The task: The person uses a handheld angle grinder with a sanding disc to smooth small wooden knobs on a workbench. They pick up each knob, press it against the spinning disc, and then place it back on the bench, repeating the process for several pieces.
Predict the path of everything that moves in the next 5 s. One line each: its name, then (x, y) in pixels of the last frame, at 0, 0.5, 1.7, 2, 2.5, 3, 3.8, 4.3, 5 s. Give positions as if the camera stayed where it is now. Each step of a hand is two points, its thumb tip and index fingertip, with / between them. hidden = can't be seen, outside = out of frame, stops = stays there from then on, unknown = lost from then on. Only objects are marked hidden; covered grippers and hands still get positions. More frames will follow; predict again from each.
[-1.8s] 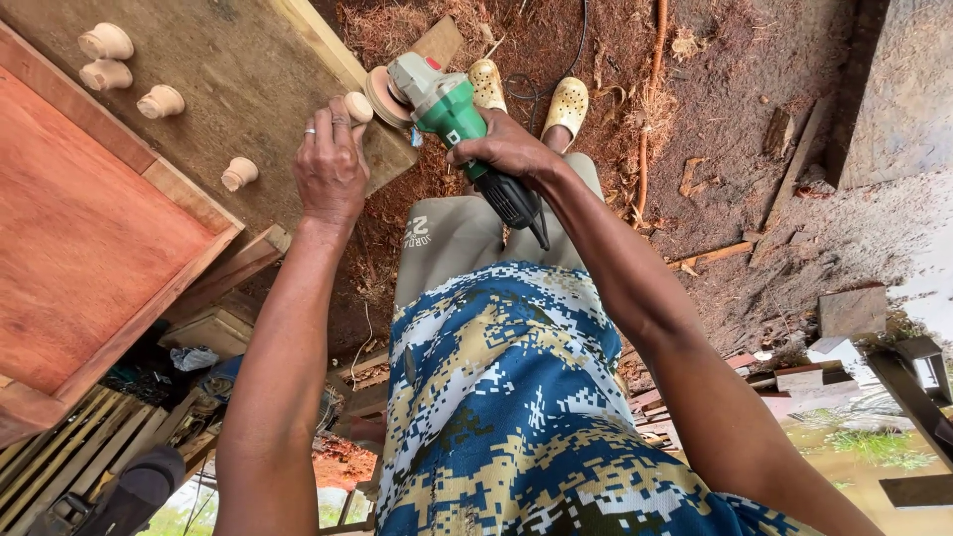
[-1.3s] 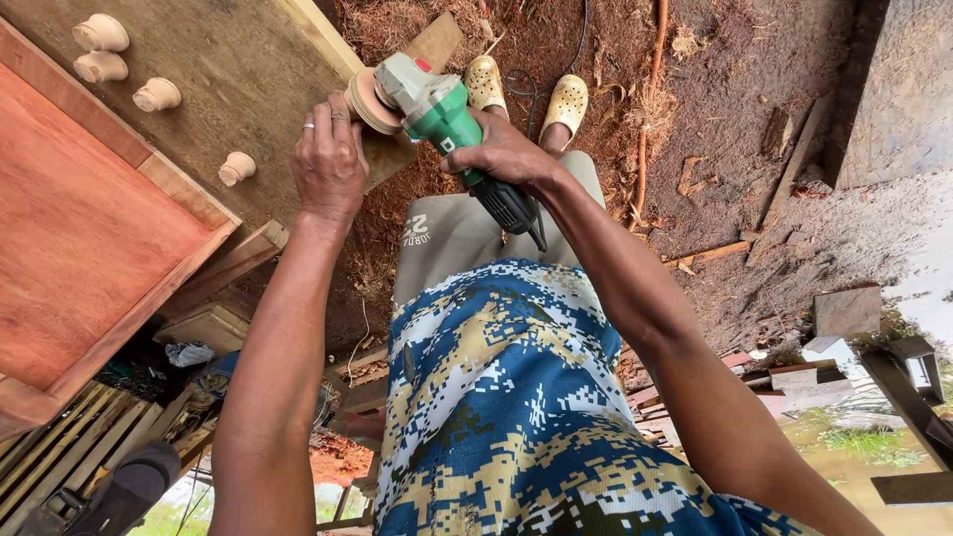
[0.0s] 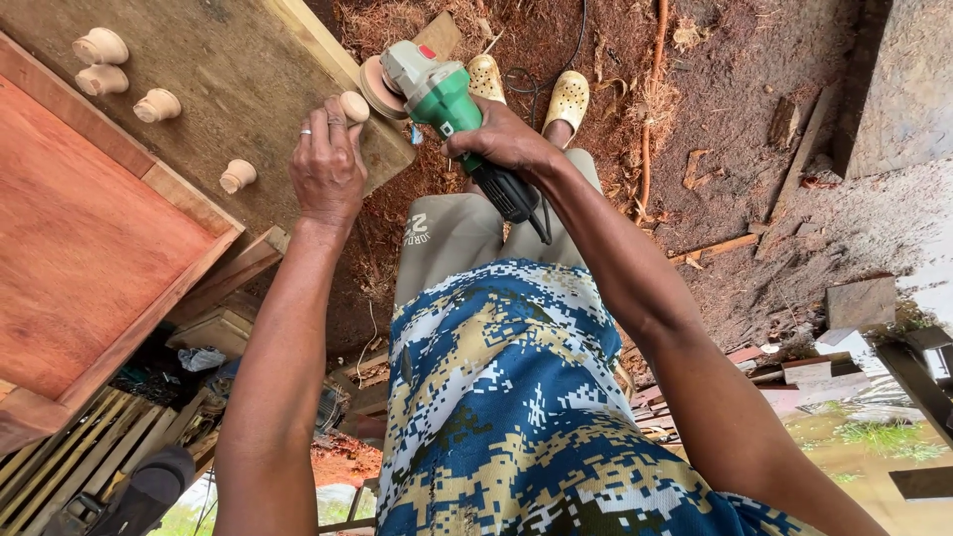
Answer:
green angle grinder: (451, 110) (441, 117) (448, 128) (451, 127) (498, 125) (528, 137) (449, 128) (427, 128) (443, 116)
small wooden knob: (351, 109) (346, 112) (349, 105) (350, 105) (353, 179) (346, 135) (343, 105) (334, 111) (343, 108)
left hand: (358, 120)/(332, 97) (357, 128)/(333, 100) (353, 130)/(332, 100) (355, 128)/(331, 100) (369, 178)/(322, 165) (365, 151)/(334, 116) (350, 130)/(333, 111) (348, 134)/(336, 118) (351, 129)/(336, 119)
right hand: (448, 149)/(447, 117) (434, 164)/(434, 130) (442, 171)/(443, 138) (443, 172)/(445, 138) (477, 174)/(486, 142) (507, 187)/(521, 155) (440, 179)/(445, 142) (413, 191)/(412, 154) (426, 174)/(431, 137)

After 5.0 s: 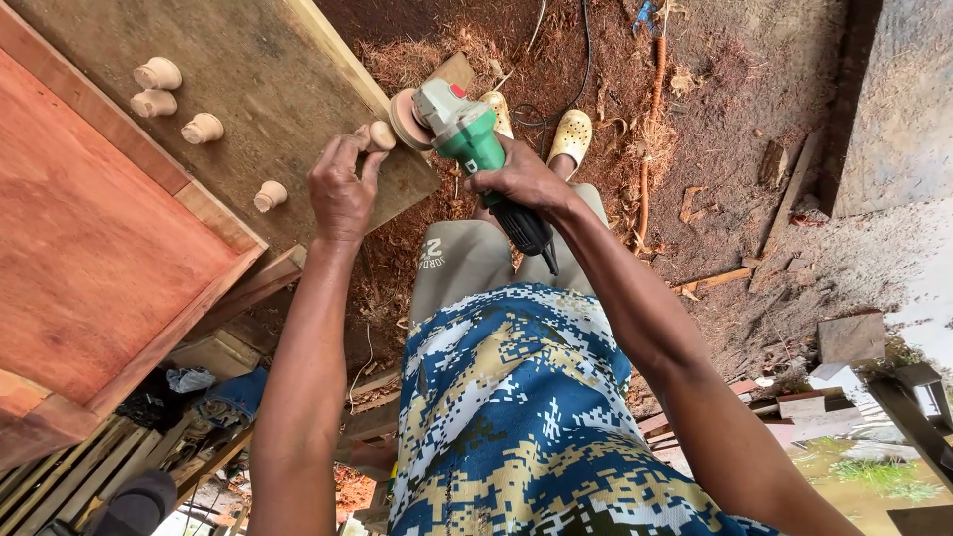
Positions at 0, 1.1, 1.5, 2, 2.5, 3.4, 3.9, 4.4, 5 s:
green angle grinder: (475, 147) (473, 155) (471, 167) (467, 155) (465, 147) (470, 147) (504, 165) (604, 201) (587, 206)
small wooden knob: (378, 137) (377, 134) (376, 134) (376, 136) (373, 139) (378, 138) (361, 138) (153, 304) (134, 366)
left hand: (384, 157)/(371, 147) (384, 154)/(371, 143) (380, 156)/(371, 143) (381, 155)/(372, 144) (383, 157)/(373, 150) (382, 154)/(369, 147) (377, 153)/(350, 138) (219, 291)/(201, 238) (168, 344)/(117, 284)
right hand: (457, 200)/(462, 166) (461, 198)/(466, 165) (463, 202)/(465, 171) (461, 197)/(464, 164) (447, 208)/(452, 173) (458, 192)/(461, 162) (489, 212)/(492, 178) (571, 232)/(586, 220) (560, 247)/(575, 227)

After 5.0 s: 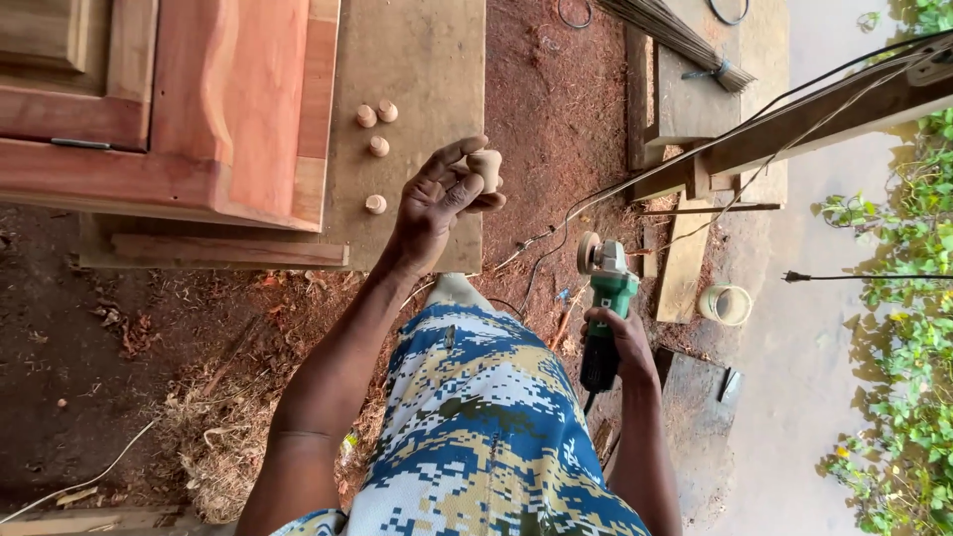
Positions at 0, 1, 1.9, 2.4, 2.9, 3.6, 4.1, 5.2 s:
green angle grinder: (610, 295) (604, 316) (564, 294) (527, 281) (528, 270) stops
small wooden knob: (484, 167) (371, 171) stops
small wooden knob: (375, 204) (375, 204) (446, 220) (483, 228) (476, 228) stops
left hand: (477, 177)/(478, 140) (365, 172)/(367, 165) (473, 256)/(467, 247) (465, 240)/(468, 226) (454, 239)/(459, 222) stops
right hand: (586, 311)/(590, 310) (578, 330)/(586, 327) (540, 309)/(546, 306) (515, 295)/(516, 289) (519, 284)/(517, 273) stops

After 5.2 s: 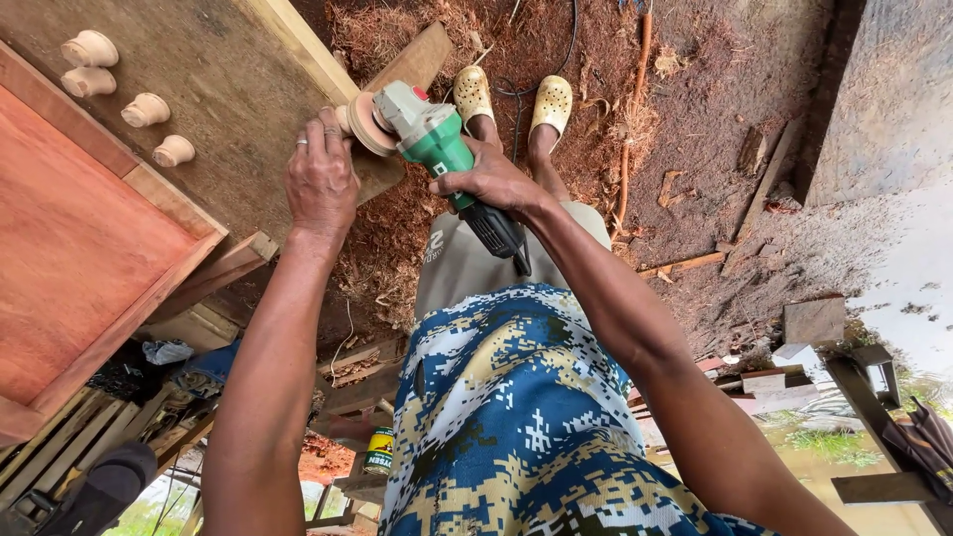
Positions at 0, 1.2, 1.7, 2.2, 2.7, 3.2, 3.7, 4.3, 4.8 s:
green angle grinder: (439, 149) (437, 138) (441, 135) (434, 130) (439, 126) (437, 144) (443, 145) (480, 144) (444, 150)
right hand: (433, 188)/(436, 162) (430, 179)/(432, 145) (430, 174)/(435, 145) (423, 180)/(427, 145) (433, 165)/(437, 134) (428, 186)/(429, 148) (435, 186)/(436, 153) (470, 185)/(478, 156) (433, 193)/(435, 151)

